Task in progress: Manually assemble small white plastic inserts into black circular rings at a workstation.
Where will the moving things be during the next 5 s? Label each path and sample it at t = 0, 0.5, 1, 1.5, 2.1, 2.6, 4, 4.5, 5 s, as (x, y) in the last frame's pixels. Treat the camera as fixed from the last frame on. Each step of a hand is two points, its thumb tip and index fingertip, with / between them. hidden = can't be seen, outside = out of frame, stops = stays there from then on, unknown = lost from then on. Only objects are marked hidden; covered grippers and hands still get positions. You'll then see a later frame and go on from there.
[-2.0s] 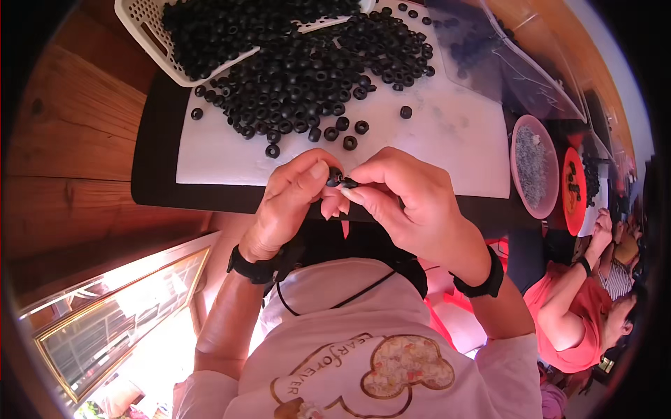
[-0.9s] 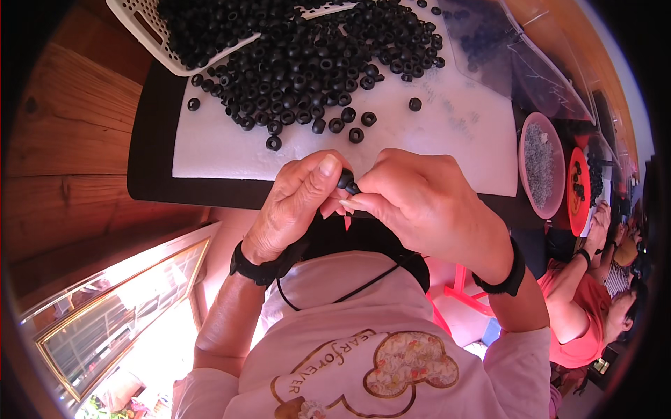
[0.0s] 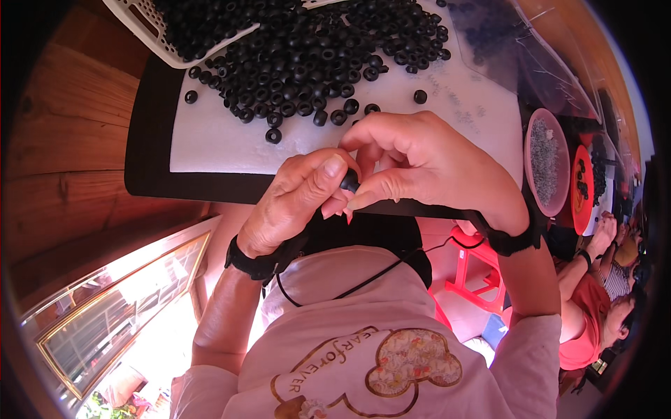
black plastic ring: (349, 180) (339, 172) (337, 175) (340, 171) (339, 161) (336, 159) (345, 163) (350, 171) (350, 172)
small black plastic insert: (354, 188) hidden hidden hidden (354, 173) (367, 169) (358, 174) (358, 181) (357, 181)
left hand: (333, 151)/(354, 188) (324, 146)/(350, 183) (320, 144)/(346, 186) (321, 143)/(349, 185) (320, 137)/(350, 170) (313, 136)/(348, 172) (327, 142)/(355, 167) (336, 152)/(359, 175) (339, 149)/(358, 180)
right hand: (356, 197)/(366, 163) (341, 177)/(341, 170) (338, 184)/(355, 176) (336, 182)/(353, 172) (355, 190)/(358, 177) (372, 179)/(368, 168) (363, 183)/(368, 175) (359, 190)/(367, 175) (363, 192)/(377, 180)

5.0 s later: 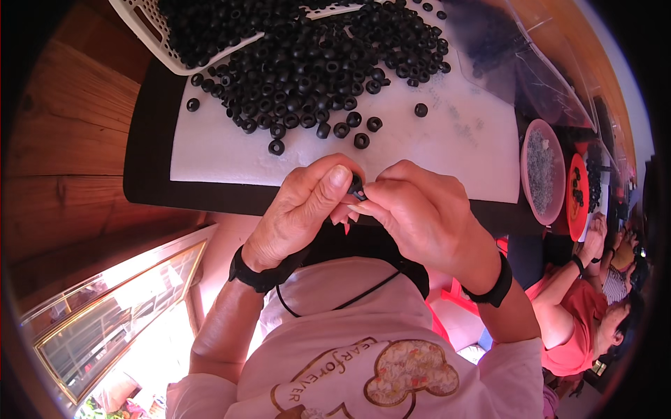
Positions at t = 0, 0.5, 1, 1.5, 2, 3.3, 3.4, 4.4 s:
black plastic ring: (354, 184) (353, 186) (343, 174) (336, 181) (332, 176) (349, 177) stops
left hand: (344, 162)/(361, 192) (339, 159)/(364, 188) (330, 147)/(343, 197) (323, 154)/(341, 198) (315, 152)/(339, 187) (333, 155)/(357, 181) stops
right hand: (367, 204)/(381, 193) (356, 192)/(358, 181) (343, 179)/(344, 179) (335, 191)/(350, 186) (330, 186)/(350, 178) (363, 203)/(382, 202) (364, 203)/(382, 201) (353, 194)/(367, 182)

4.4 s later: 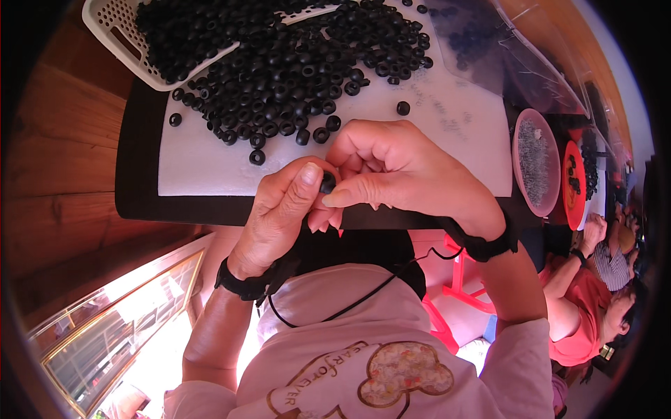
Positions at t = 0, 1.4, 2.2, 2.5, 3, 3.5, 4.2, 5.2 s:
small black plastic insert: hidden (411, 149) (385, 169) (343, 180) (336, 188) (339, 189) (336, 198) hidden
left hand: (311, 161)/(340, 186) (300, 156)/(334, 185) (301, 154)/(333, 183) (298, 151)/(334, 180) (305, 156)/(338, 175) (308, 158)/(340, 181) (315, 163)/(343, 191) (302, 147)/(326, 201)
right hand: (333, 200)/(348, 187) (419, 156)/(422, 151) (395, 178)/(398, 167) (351, 191)/(350, 182) (341, 194)/(344, 184) (345, 198)/(363, 195) (339, 199)/(348, 178) (317, 188)/(326, 184)

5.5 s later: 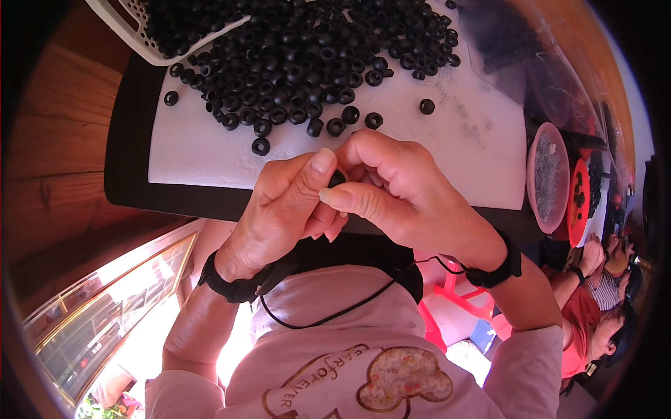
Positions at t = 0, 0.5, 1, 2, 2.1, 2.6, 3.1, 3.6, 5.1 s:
black plastic ring: (337, 179) (338, 179) (351, 196) hidden hidden hidden hidden hidden hidden
black plastic ring: (427, 106) (427, 106) (427, 106) (427, 106) (427, 106) (369, 166) (344, 174) (350, 184) (349, 175)
left hand: (322, 146)/(336, 206) (319, 146)/(340, 202) (310, 157)/(344, 194) (331, 167)/(344, 202) (333, 166)/(345, 201) (340, 166)/(354, 193) (327, 159)/(350, 176) (340, 173)/(355, 180) (346, 179)/(357, 153)
right hand: (329, 191)/(344, 188) (329, 189)/(337, 186) (355, 220)/(362, 192) (454, 119)/(448, 97) (445, 118)/(440, 95) (371, 180)/(375, 155) (382, 203)/(369, 170) (454, 111)/(445, 100) (351, 152)/(349, 163)

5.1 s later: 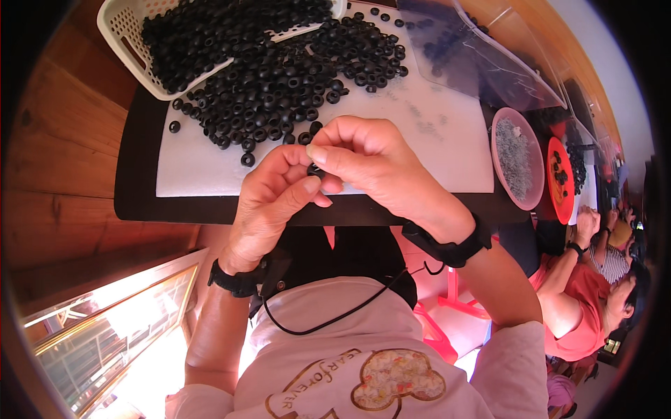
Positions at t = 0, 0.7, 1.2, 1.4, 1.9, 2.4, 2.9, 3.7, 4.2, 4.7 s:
black plastic ring: (316, 172) (315, 182) (313, 184) (313, 186) (315, 183) (321, 185) (317, 183) (316, 183) (316, 189) (367, 178)
small black plastic insert: hidden hidden hidden hidden hidden (350, 70) (374, 130) (392, 141) (402, 148) (400, 159)
left hand: (315, 176)/(323, 156) (308, 178)/(318, 185) (295, 171)/(314, 179) (300, 176)/(318, 185) (306, 178)/(321, 186) (316, 181)/(327, 189) (309, 176)/(319, 185) (307, 177)/(319, 183) (306, 184)/(320, 188) (358, 163)/(368, 176)
right hand: (313, 151)/(316, 163) (314, 164)/(312, 175) (334, 202)/(319, 176) (321, 202)/(312, 179) (378, 101)/(365, 78) (365, 75)/(358, 68) (400, 134)/(392, 128) (395, 152)/(389, 143) (410, 155)/(410, 146) (408, 170)/(409, 162)

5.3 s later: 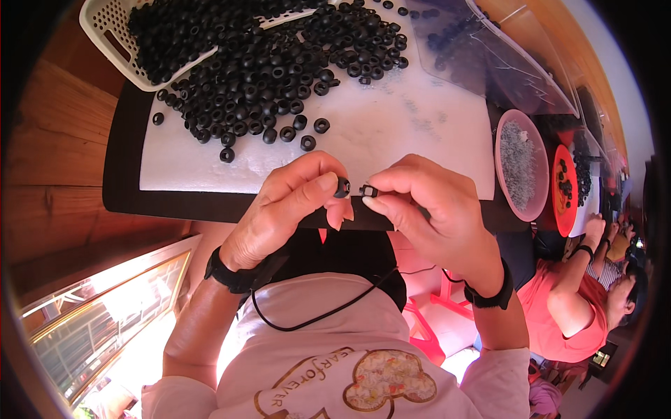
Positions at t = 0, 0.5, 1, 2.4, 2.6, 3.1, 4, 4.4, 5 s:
black plastic ring: (342, 188) (344, 197) (340, 195) (333, 183) (336, 194) (547, 18) hidden hidden hidden
small black plastic insert: (369, 192) (358, 199) (351, 204) hidden hidden hidden hidden hidden hidden
black plastic ring: hidden hidden hidden hidden hidden (383, 70) (381, 73) (354, 158) (335, 177)
left hand: (332, 174)/(344, 190) (337, 184)/(348, 202) (333, 180)/(349, 202) (320, 166)/(336, 199) (327, 168)/(339, 204) (335, 177)/(343, 209) (337, 181)/(343, 211) (335, 178)/(341, 181) (329, 177)/(341, 174)
right hand: (380, 198)/(381, 186) (366, 212)/(375, 195) (353, 220)/(372, 207) (331, 190)/(327, 184) (334, 210)/(335, 183) (555, 31)/(543, 23) (388, 82)/(395, 79) (365, 177)/(372, 156) (409, 110)/(404, 102)

